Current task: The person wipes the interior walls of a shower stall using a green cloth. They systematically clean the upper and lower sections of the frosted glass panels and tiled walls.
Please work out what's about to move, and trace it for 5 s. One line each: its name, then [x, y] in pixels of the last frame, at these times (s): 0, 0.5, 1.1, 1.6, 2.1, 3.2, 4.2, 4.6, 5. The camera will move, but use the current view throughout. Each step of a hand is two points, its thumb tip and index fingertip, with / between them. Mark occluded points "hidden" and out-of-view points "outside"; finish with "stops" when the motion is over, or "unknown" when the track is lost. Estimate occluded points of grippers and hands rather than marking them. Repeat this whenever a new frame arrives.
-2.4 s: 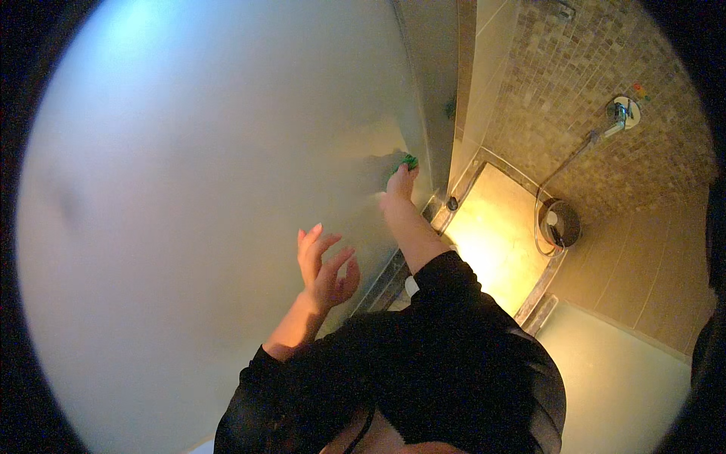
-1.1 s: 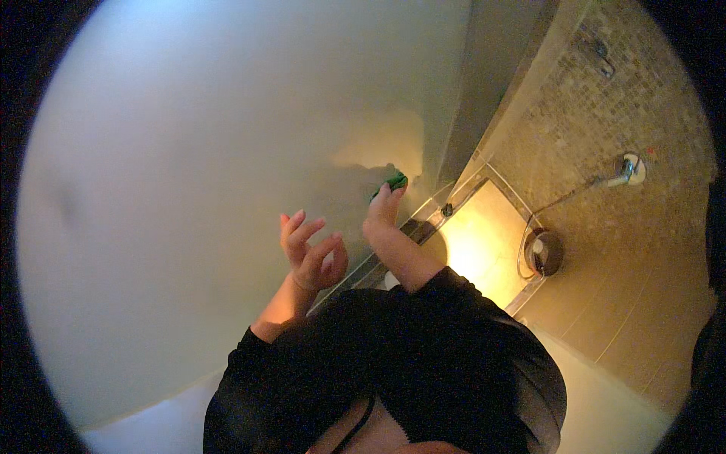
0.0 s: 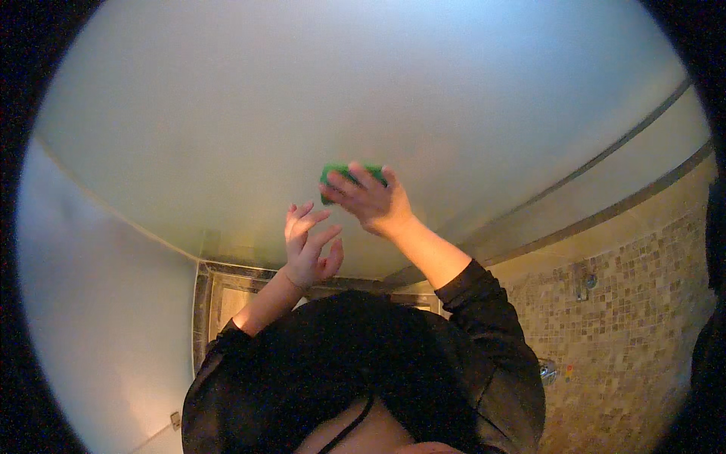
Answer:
green cloth: [351, 179] [405, 45] [457, 5] [508, 30] [356, 68] [313, 188] [326, 196] [326, 247] [298, 230]
left hand: [333, 241]/[338, 229] [332, 237]/[338, 225] [313, 217]/[321, 204] unknown
right hand: [349, 193]/[324, 183] [402, 77]/[402, 27] [427, 30]/outside [448, 30]/[528, 16] [358, 99]/[340, 53] [302, 201]/[289, 185] [307, 198]/[350, 206] [324, 240]/[328, 247] [285, 229]/[314, 238]

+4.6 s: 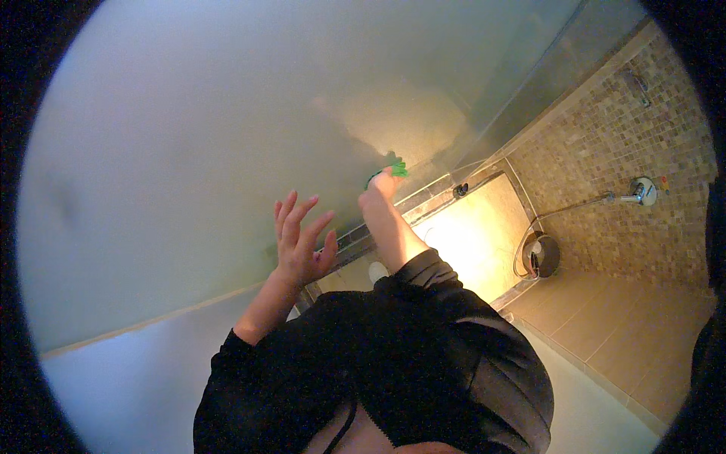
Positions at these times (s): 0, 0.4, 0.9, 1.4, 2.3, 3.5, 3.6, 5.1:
green cloth: [394, 170] [363, 170] [398, 144] [341, 180] hidden hidden hidden [244, 220]
left hand: [327, 231]/[329, 215] [322, 238]/[323, 225] [317, 247]/[319, 234] [294, 241]/[293, 229] [246, 225]/[222, 216] [236, 218]/[170, 210] [235, 222]/[168, 215] [206, 293]/[160, 293]
right hand: [390, 164]/[395, 169] [349, 178]/[384, 166] [383, 149]/[410, 142] [352, 196]/[326, 197] unknown

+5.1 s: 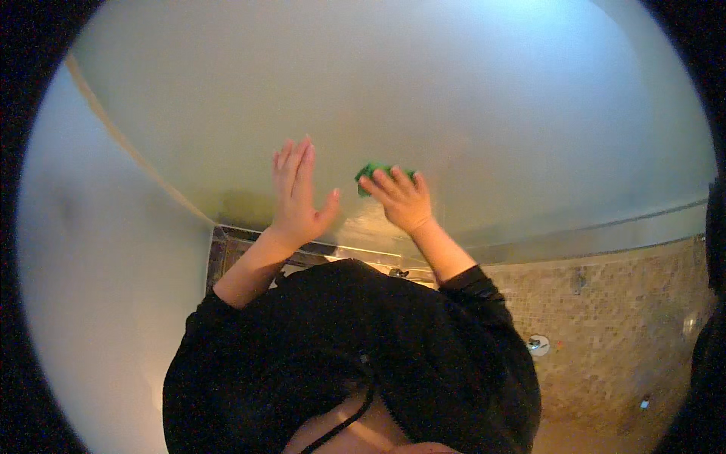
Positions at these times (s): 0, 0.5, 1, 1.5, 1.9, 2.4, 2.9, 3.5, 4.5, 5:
green cloth: [382, 177] [440, 131] [364, 173] [371, 222] [325, 165] [316, 151] [332, 212] [346, 169] [484, 28] [540, 70]
left hand: [333, 191]/[309, 147] [352, 209]/[332, 174] [365, 235]/[343, 219] [358, 252]/[336, 242] [351, 246]/[327, 236] [329, 247]/[305, 233] [315, 258]/[293, 240] [314, 233]/[291, 200] [287, 225]/[262, 188] [299, 190]/[275, 151]
right hand: [392, 186]/[366, 175] [436, 156]/[422, 139] [382, 196]/[361, 187] [385, 233]/[373, 228] [342, 190]/[323, 180] [336, 181]/[313, 167] [344, 223]/[331, 217] [359, 184]/[335, 172] [450, 52]/[480, 16] [491, 72]/[529, 48]

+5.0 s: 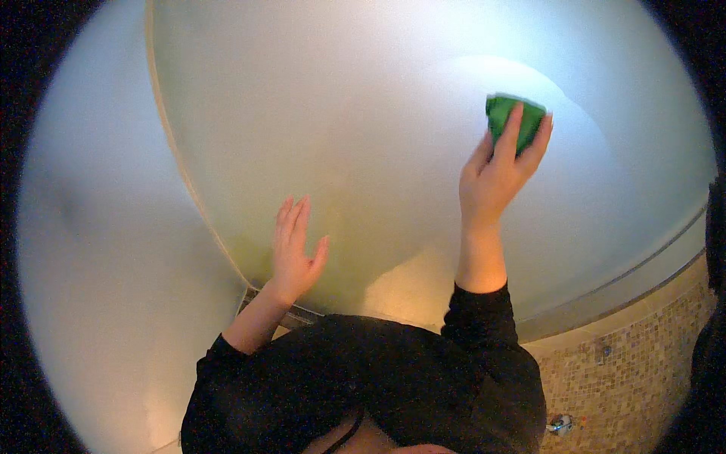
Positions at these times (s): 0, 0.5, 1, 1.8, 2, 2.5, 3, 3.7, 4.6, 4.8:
green cloth: [513, 121] [516, 124] [319, 83] [480, 89] [369, 24] [432, 17] [325, 44] [232, 23] [271, 145] [302, 200]
left hand: [324, 240]/[308, 200] [356, 197]/[339, 149] [286, 172]/[262, 125] [303, 188]/[288, 141] [290, 190]/[276, 143] [276, 174]/[256, 128] unknown
right hand: [477, 135]/[497, 103] [486, 137]/[505, 108] [332, 98]/[321, 69] [444, 100]/[473, 77] [356, 43]/[361, 5] [399, 35]/[426, 2] [315, 64]/[311, 34] [232, 48]/[219, 32] [275, 169]/[265, 154] [301, 215]/[293, 201]

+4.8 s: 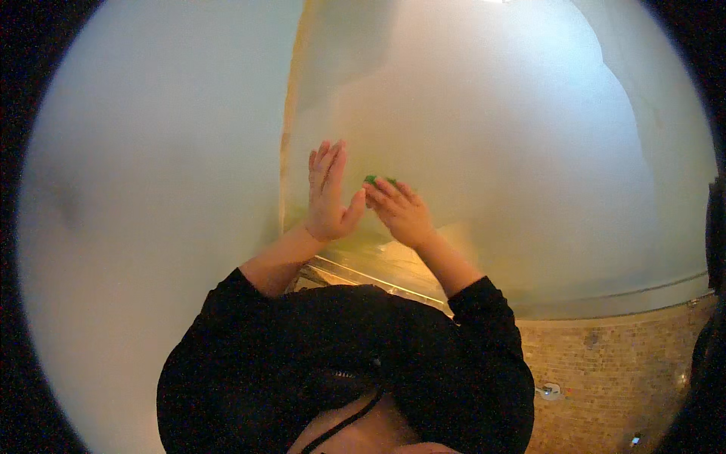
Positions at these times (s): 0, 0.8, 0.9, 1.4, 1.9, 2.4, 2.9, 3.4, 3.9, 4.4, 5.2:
green cloth: [381, 184] [451, 97] [436, 71] [281, 163] [320, 179] [266, 128] [297, 176] [333, 194] [316, 158] [333, 107] [244, 58]
left hand: [357, 191]/[341, 149] [355, 166]/[340, 129] [348, 165]/[332, 130] [290, 190]/[269, 168] [324, 199]/[313, 184] [294, 137]/[265, 128] [318, 172]/[289, 175] [351, 196]/[318, 191] [342, 174]/[311, 160] [344, 142]/[335, 113] [280, 84]/[254, 58]
right hand: [379, 203]/[368, 184] [445, 122]/[431, 101] [429, 99]/[412, 75] [305, 178]/[290, 166] [331, 201]/[319, 188] [352, 205]/[334, 200] [345, 198]/[334, 199] [327, 198]/[314, 199] [320, 195]/[306, 199] [333, 175]/[317, 180] [297, 147]/[275, 146]

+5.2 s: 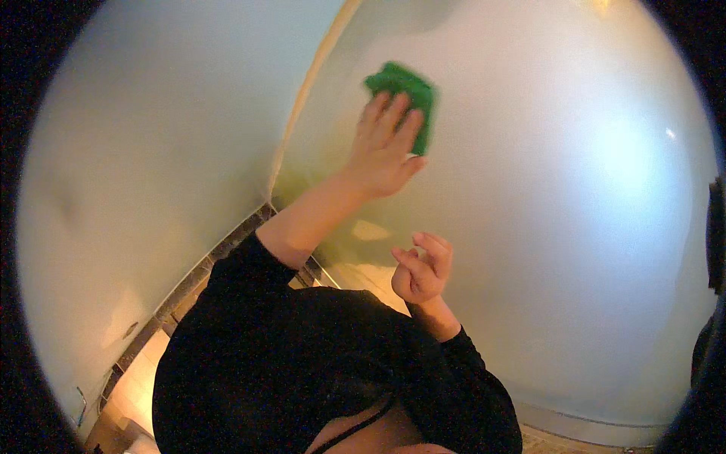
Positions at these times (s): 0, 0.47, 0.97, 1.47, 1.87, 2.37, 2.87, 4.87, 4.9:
green cloth: [404, 103] [444, 81] [328, 134] [318, 60] [265, 121] [276, 147] [287, 108] outside outside
left hand: [422, 162]/[419, 118] [428, 141]/[453, 104] [354, 170]/[330, 130] [352, 109]/[319, 65] [283, 121]/[264, 117] [288, 142]/[274, 146] [318, 135]/[285, 112] [135, 115]/[145, 68] [139, 110]/[150, 65]
right hand: [407, 254]/[391, 249] [382, 228]/[363, 221] [360, 231]/[344, 221] [340, 184]/[314, 175] [282, 183]/[270, 176] [324, 203]/[306, 201] [318, 204]/[307, 201] outside outside

